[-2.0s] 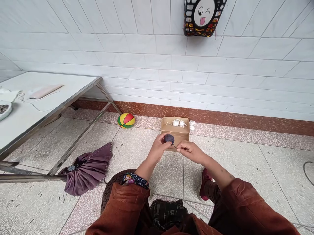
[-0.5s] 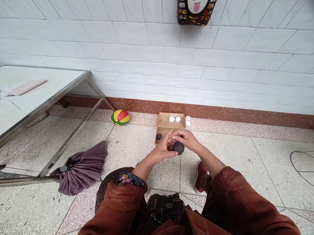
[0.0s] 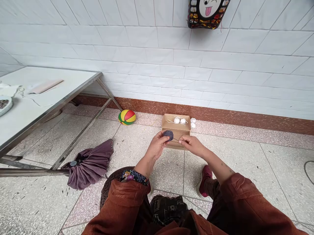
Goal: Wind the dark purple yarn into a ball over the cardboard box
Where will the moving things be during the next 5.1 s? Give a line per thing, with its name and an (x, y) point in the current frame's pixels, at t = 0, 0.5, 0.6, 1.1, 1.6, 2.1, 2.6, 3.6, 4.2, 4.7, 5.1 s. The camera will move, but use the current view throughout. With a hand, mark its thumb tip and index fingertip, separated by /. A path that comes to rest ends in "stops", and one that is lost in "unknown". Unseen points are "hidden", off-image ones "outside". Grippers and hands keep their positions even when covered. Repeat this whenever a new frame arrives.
dark purple yarn ball: (168, 136) (174, 139) (174, 139) (181, 148) (162, 134) (182, 145) (170, 135) (170, 137) (179, 144) (177, 145) (174, 138)
left hand: (170, 138)/(170, 132) (178, 143)/(177, 137) (178, 144)/(178, 136) (182, 156)/(184, 138) (166, 135)/(163, 132) (183, 150)/(182, 136) (172, 136)/(170, 134) (174, 139)/(172, 135) (180, 146)/(178, 131) (181, 150)/(176, 133) (177, 141)/(172, 130)
right hand: (179, 141)/(181, 145) (181, 143)/(181, 144) (181, 142)/(180, 144) (174, 138)/(175, 139) (177, 144)/(178, 147) (181, 136)/(182, 139) (178, 143)/(178, 145) (175, 146)/(176, 149) (177, 137)/(178, 142) (181, 139)/(180, 142) (175, 141)/(176, 144)

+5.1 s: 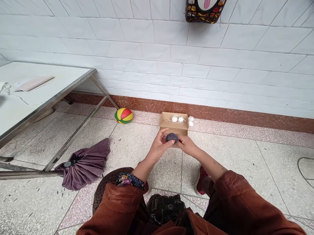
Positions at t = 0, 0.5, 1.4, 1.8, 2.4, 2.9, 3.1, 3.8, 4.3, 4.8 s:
dark purple yarn ball: (172, 138) (172, 139) (166, 137) (172, 139) (173, 145) (170, 147) (168, 142) (167, 141) (171, 145) (174, 149)
left hand: (175, 141)/(170, 129) (176, 143)/(173, 135) (169, 141)/(165, 131) (173, 145)/(169, 130) (172, 151)/(170, 132) (171, 153)/(169, 135) (168, 149)/(166, 132) (167, 146)/(164, 130) (172, 151)/(170, 133) (174, 154)/(173, 135)
right hand: (172, 141)/(173, 144) (176, 137)/(175, 141) (172, 152)/(172, 154) (174, 138)/(174, 142) (172, 136)/(172, 140) (173, 137)/(174, 140) (169, 140)/(170, 144) (168, 145)/(169, 149) (173, 140)/(172, 144) (174, 138)/(174, 141)

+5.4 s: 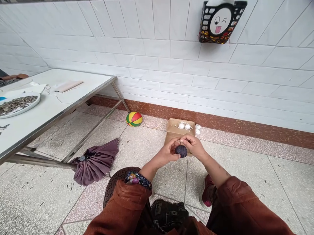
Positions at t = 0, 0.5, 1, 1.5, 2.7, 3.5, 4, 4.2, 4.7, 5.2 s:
dark purple yarn ball: (181, 151) (177, 144) (182, 147) (182, 144) (177, 140) (180, 143) (179, 140) (184, 149) (179, 144) (176, 140)
left hand: (181, 156)/(182, 139) (182, 149)/(181, 141) (182, 150)/(184, 136) (181, 146)/(184, 138) (179, 144)/(176, 137) (184, 148)/(178, 140) (182, 146)/(177, 137) (185, 156)/(183, 146) (181, 149)/(176, 139) (179, 145)/(173, 136)
right hand: (180, 141)/(180, 143) (180, 147)/(181, 150) (184, 139)/(184, 142) (185, 142)/(184, 145) (179, 152)/(178, 154) (182, 151)/(182, 154) (180, 153)/(181, 157) (187, 142)/(186, 144) (180, 154)/(181, 158) (178, 152)/(178, 155)

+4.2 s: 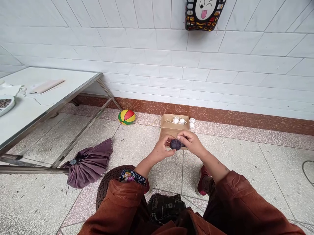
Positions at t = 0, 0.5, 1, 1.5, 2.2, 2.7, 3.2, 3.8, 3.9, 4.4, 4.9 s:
dark purple yarn ball: (176, 144) (170, 140) (167, 136) (173, 141) (169, 140) (175, 146) (164, 135) (161, 137) (159, 136) (164, 138) (168, 143)
left hand: (176, 151)/(174, 141) (172, 145)/(167, 135) (170, 141)/(164, 133) (173, 147)/(169, 136) (170, 146)/(166, 132) (175, 151)/(172, 136) (167, 139)/(161, 130) (163, 140)/(161, 134) (163, 138)/(159, 132) (167, 142)/(166, 132) (168, 144)/(168, 135)
right hand: (177, 137)/(177, 140) (171, 150)/(172, 153) (169, 148)/(169, 151) (173, 136)/(172, 139) (171, 138)/(171, 141) (175, 133)/(175, 136) (166, 150)/(164, 151) (165, 140)/(167, 144) (161, 147)/(163, 150) (166, 138)/(166, 141) (169, 133)/(170, 136)

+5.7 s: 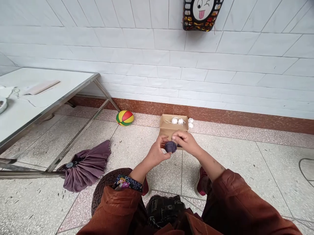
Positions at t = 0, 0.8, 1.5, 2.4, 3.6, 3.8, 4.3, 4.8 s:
dark purple yarn ball: (170, 147) (165, 139) (176, 136) (174, 138) (164, 146) (160, 129) (163, 130) (170, 136)
left hand: (171, 153)/(168, 138) (167, 143)/(162, 133) (179, 143)/(174, 127) (175, 144)/(172, 126) (163, 151)/(161, 132) (160, 135)/(157, 119) (163, 133)/(162, 119) (170, 141)/(170, 123)
right hand: (172, 137)/(172, 140) (167, 148)/(168, 152) (178, 142)/(178, 145) (179, 135)/(181, 140) (164, 134)/(166, 137) (164, 140)/(166, 144) (167, 127)/(169, 131) (170, 125)/(171, 130)

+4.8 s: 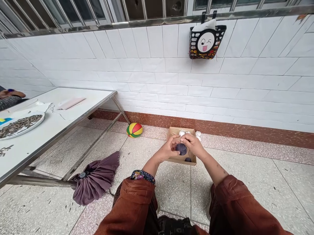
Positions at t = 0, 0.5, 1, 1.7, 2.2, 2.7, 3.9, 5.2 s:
dark purple yarn ball: (181, 149) (175, 146) (173, 142) (176, 144) (179, 150) (178, 143) (183, 146) (179, 142)
left hand: (181, 154)/(180, 137) (178, 153)/(176, 137) (174, 146)/(172, 137) (176, 146)/(175, 140) (182, 153)/(181, 145) (178, 146)/(178, 138) (187, 150)/(185, 142) (181, 145)/(179, 137)
right hand: (181, 139)/(181, 143) (178, 147)/(178, 150) (177, 152)/(177, 155) (179, 150)/(177, 151) (183, 147)/(181, 149) (183, 147)/(181, 150) (189, 142)/(188, 146) (182, 149)/(181, 152)

